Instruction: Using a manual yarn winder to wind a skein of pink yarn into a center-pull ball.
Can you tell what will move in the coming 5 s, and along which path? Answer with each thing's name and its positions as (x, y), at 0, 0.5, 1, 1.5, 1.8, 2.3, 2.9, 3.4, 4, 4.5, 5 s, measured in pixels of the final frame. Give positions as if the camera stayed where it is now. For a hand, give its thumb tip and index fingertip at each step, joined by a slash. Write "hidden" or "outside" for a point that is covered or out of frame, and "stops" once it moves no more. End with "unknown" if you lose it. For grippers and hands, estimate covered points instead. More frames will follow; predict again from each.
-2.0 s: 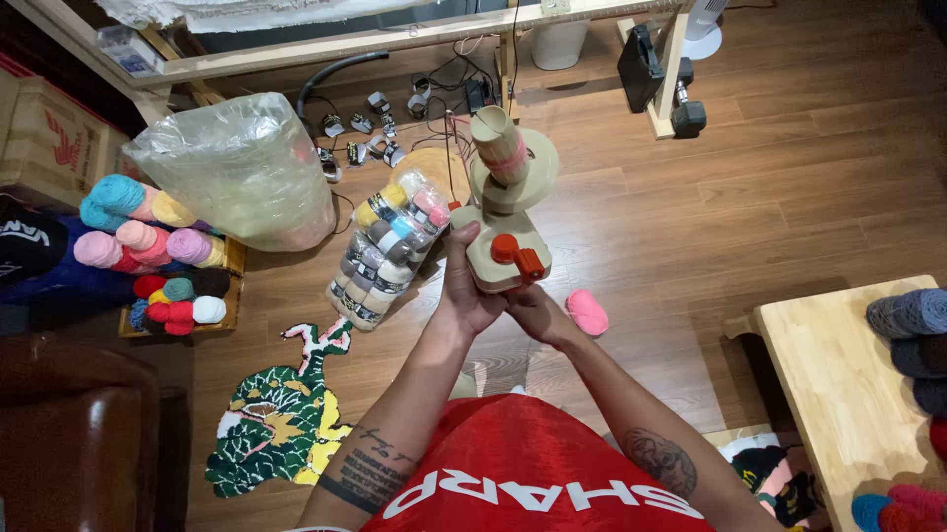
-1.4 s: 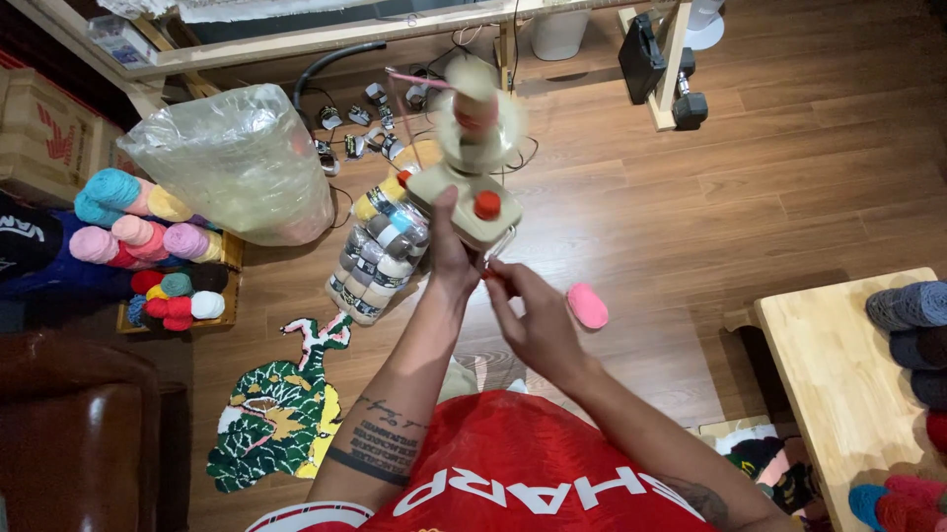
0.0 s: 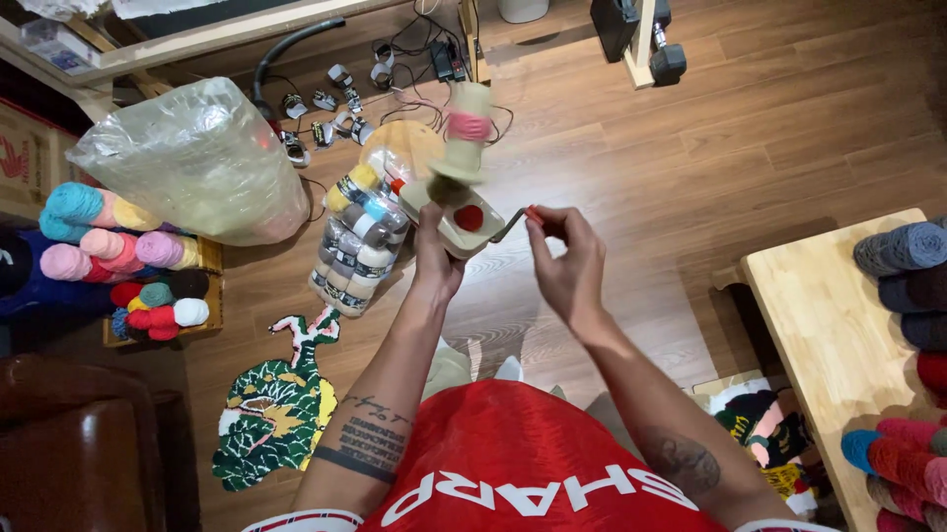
beige manual yarn winder: (459, 188) (441, 189) (444, 186) (435, 184) (421, 169) (420, 179) (432, 186) (432, 190) (426, 188) (434, 186) (442, 198)
left hand: (440, 198)/(450, 200) (435, 201)/(441, 203) (428, 196)/(431, 197) (415, 192)/(429, 195) (414, 183)/(422, 177) (413, 192)/(418, 185) (418, 201)/(419, 198) (422, 204)/(425, 203) (410, 205)/(423, 204) (420, 197)/(430, 201) (435, 204)/(423, 202)
right hand: (526, 222)/(532, 211) (507, 222)/(511, 215) (513, 212)/(520, 203) (507, 207)/(516, 198) (445, 274)/(451, 261) (489, 217)/(496, 207) (478, 239)/(485, 228) (482, 241)/(490, 226) (501, 218)/(503, 209) (511, 204)/(513, 196) (521, 231)/(519, 222)

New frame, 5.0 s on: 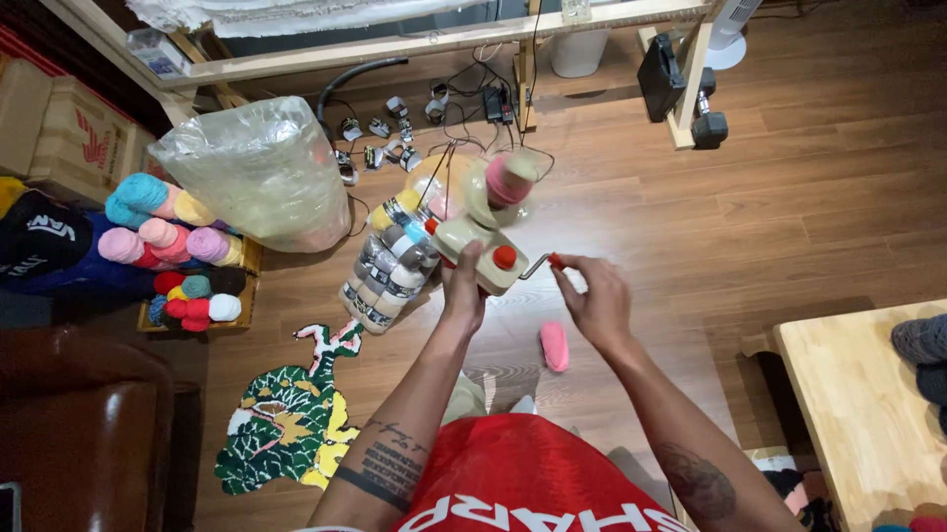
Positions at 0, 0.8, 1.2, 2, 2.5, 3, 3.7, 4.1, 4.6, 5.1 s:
beige manual yarn winder: (485, 229) (481, 226) (489, 218) (492, 217) (473, 212) (483, 223) (466, 235) (457, 253) (442, 269) (421, 271)
left hand: (478, 234)/(465, 231) (469, 239)/(464, 239) (473, 228)/(468, 229) (473, 220)/(484, 223) (466, 218)/(485, 221) (471, 229)/(486, 228) (461, 243)/(452, 238) (449, 263)/(451, 251) (426, 274)/(430, 255) (411, 277)/(420, 261)
right hand: (557, 271)/(557, 262) (543, 272)/(543, 261) (553, 253)/(558, 242) (565, 258)/(565, 250) (559, 260)/(557, 252) (557, 267)/(554, 260) (483, 336)/(483, 335) (522, 313)/(523, 306) (453, 365)/(456, 358) (407, 376)/(413, 384)

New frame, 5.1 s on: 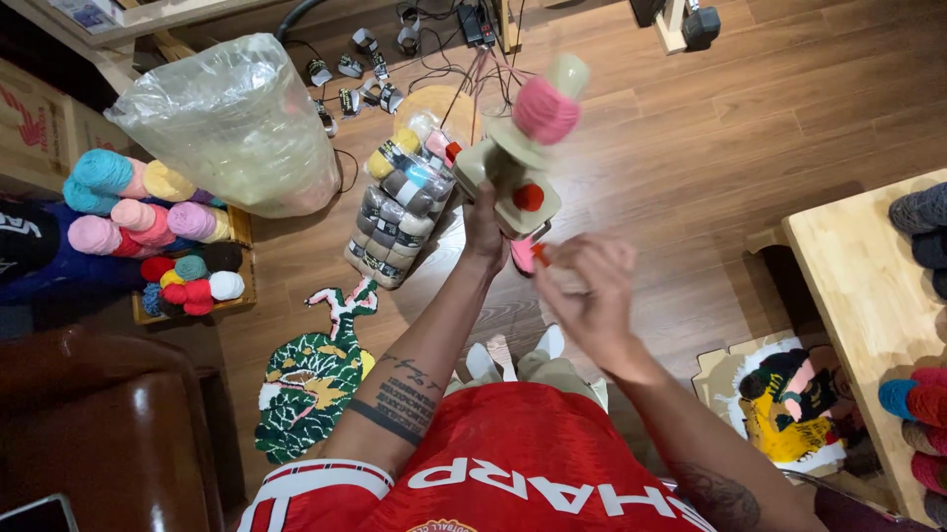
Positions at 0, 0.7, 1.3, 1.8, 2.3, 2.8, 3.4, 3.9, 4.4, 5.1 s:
left hand: (491, 179)/(489, 167) (498, 164)/(494, 150) (506, 165)/(503, 151) (497, 173)/(485, 162) (505, 176)/(497, 162) (495, 176)/(495, 170) (484, 181)/(489, 176) (484, 161)/(490, 153) (486, 173)/(483, 163) (491, 180)/(488, 175)
right hand: (533, 263)/(545, 267) (517, 272)/(527, 268) (529, 268)/(537, 267) (536, 267)/(539, 260) (594, 218)/(603, 212) (588, 217)/(597, 208) (558, 240)/(567, 228) (518, 268)/(526, 254) (560, 231)/(573, 231) (576, 213)/(585, 209)

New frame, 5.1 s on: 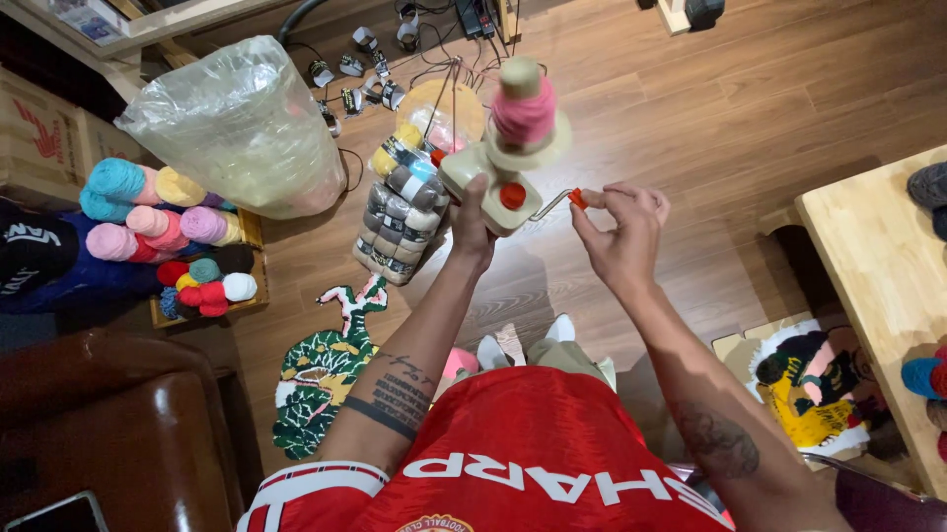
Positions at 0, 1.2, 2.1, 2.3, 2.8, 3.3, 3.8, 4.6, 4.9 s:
beige manual yarn winder: (505, 163) (510, 162) (514, 161) (514, 162) (509, 166) (517, 170) (509, 162) (536, 158) (534, 146)
left hand: (488, 175)/(485, 170) (493, 171)/(474, 160) (505, 171)/(484, 158) (494, 177)/(475, 168) (497, 179)/(482, 171) (499, 179)/(481, 171) (498, 174)/(480, 166) (522, 169)/(495, 154) (520, 155)/(498, 137)
right hand: (574, 206)/(583, 201) (550, 240)/(558, 225) (580, 218)/(585, 212) (564, 233)/(569, 220) (586, 213)/(589, 207) (587, 209)/(595, 200) (534, 261)/(541, 253) (601, 207)/(610, 200) (532, 258)/(539, 250)

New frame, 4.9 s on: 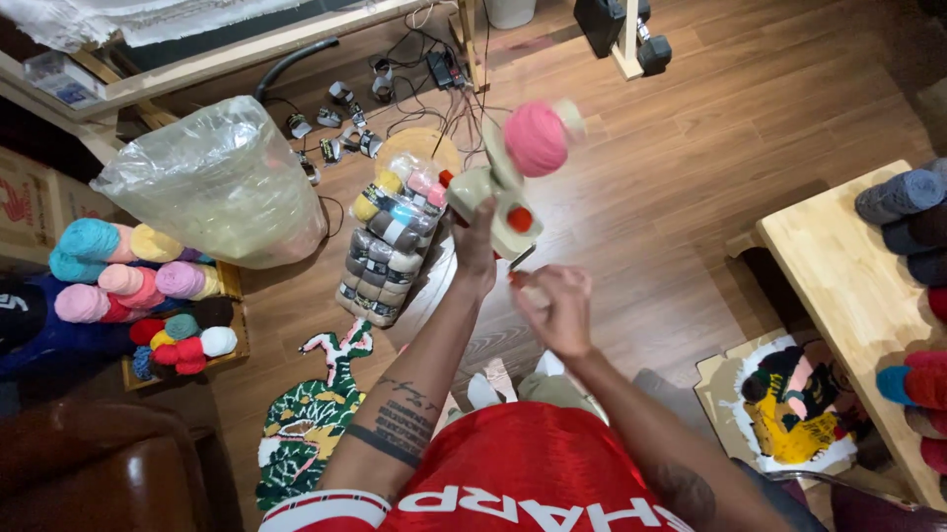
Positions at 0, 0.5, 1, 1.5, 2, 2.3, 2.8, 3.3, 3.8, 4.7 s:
beige manual yarn winder: (506, 189) (517, 199) (518, 201) (526, 219) (528, 228) (531, 235) (511, 233) (512, 241) (506, 244) (460, 243)
left hand: (494, 198)/(473, 181) (506, 210)/(481, 195) (523, 209)/(473, 205) (537, 220)/(476, 215) (537, 238)/(480, 206) (543, 255)/(488, 204) (513, 245)/(464, 203) (503, 250)/(477, 189) (492, 271)/(487, 185) (460, 217)/(445, 217)
right hand: (512, 293)/(518, 286) (574, 238)/(583, 232) (569, 236)/(578, 235) (543, 233)/(541, 226) (572, 221)/(567, 226) (574, 212)/(568, 217) (574, 263)/(565, 252) (573, 284)/(580, 265) (561, 300)/(564, 273) (553, 246)/(548, 247)

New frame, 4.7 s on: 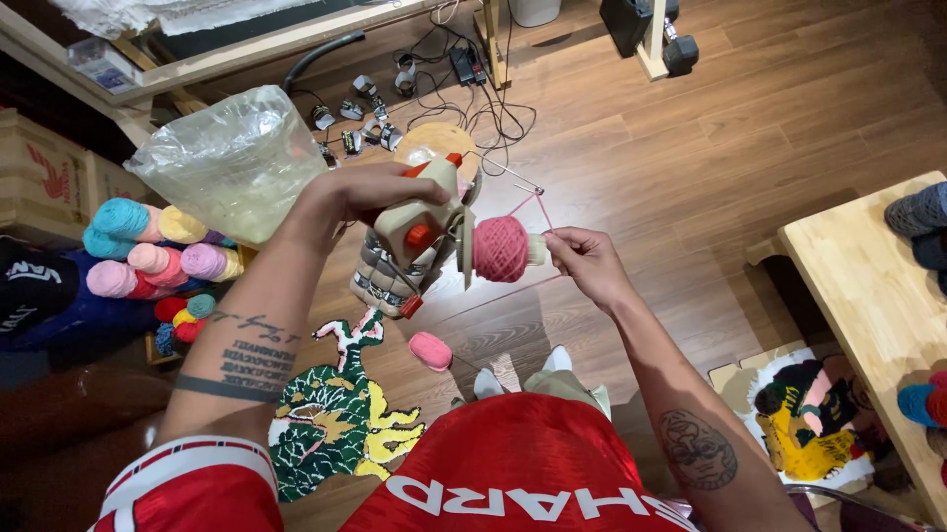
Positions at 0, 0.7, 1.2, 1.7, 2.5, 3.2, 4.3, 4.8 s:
beige manual yarn winder: (448, 231) (465, 244) (469, 192) (463, 188) (436, 195) (499, 235) (501, 182) (482, 191)
left hand: (448, 203)/(436, 205) (449, 242)/(476, 182) (479, 185)/(455, 161) (463, 177)/(449, 144) (425, 167)/(438, 135) (477, 208)/(501, 212) (488, 189)/(477, 179) (479, 198)/(459, 191)
right hand: (545, 239)/(540, 240) (516, 251)/(510, 249) (517, 304)/(502, 279) (543, 300)/(525, 269) (541, 220)/(521, 203) (522, 241)/(518, 245) (549, 253)/(544, 225) (497, 287)/(505, 277)

